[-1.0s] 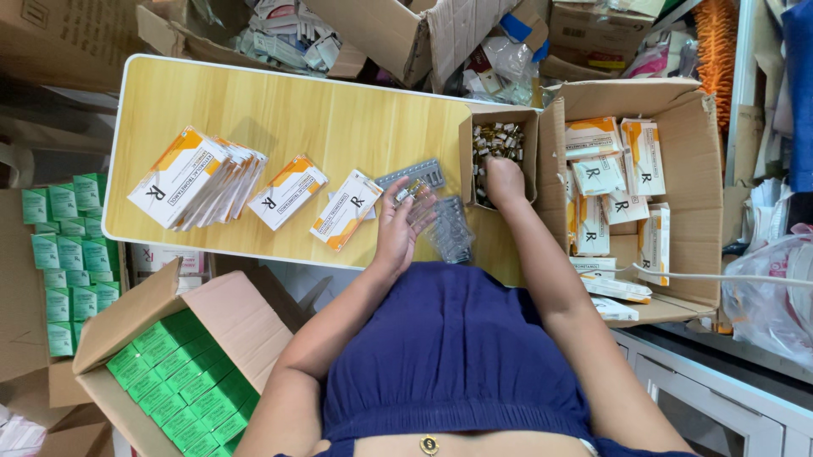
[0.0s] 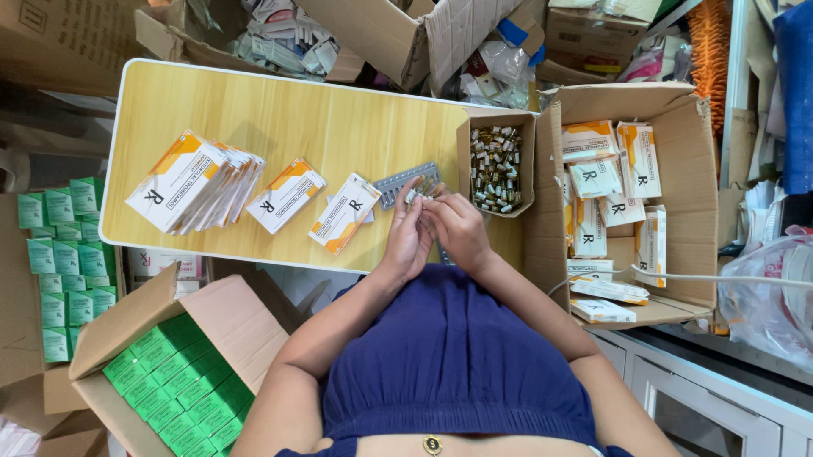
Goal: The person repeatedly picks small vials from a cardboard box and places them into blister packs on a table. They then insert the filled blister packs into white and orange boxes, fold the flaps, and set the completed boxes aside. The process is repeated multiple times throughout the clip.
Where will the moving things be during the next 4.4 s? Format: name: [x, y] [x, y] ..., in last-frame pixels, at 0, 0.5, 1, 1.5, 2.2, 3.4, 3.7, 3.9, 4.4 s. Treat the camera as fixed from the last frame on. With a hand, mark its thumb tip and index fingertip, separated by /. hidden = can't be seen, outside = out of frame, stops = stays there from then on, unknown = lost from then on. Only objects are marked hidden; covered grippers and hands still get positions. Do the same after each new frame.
clear plastic blister tray: [422, 204] [418, 205] [405, 208] [406, 202] stops
small white-labelled amber vial: [422, 198] [412, 199] [394, 200] stops
small white-labelled amber vial: hidden hidden hidden [485, 157] [405, 204] stops
left hand: [416, 200]/[418, 179] [417, 201]/[411, 182] [403, 202]/[398, 188] [398, 197]/[393, 182] [415, 209]/[401, 185] [420, 210]/[396, 181] stops
right hand: [427, 213]/[428, 205] [433, 218]/[426, 201] [493, 175]/[489, 172] [490, 177]/[488, 158] [466, 178]/[465, 170] [472, 174]/[470, 167] [475, 196]/[475, 188] [478, 190]/[477, 183] [425, 208]/[426, 192]

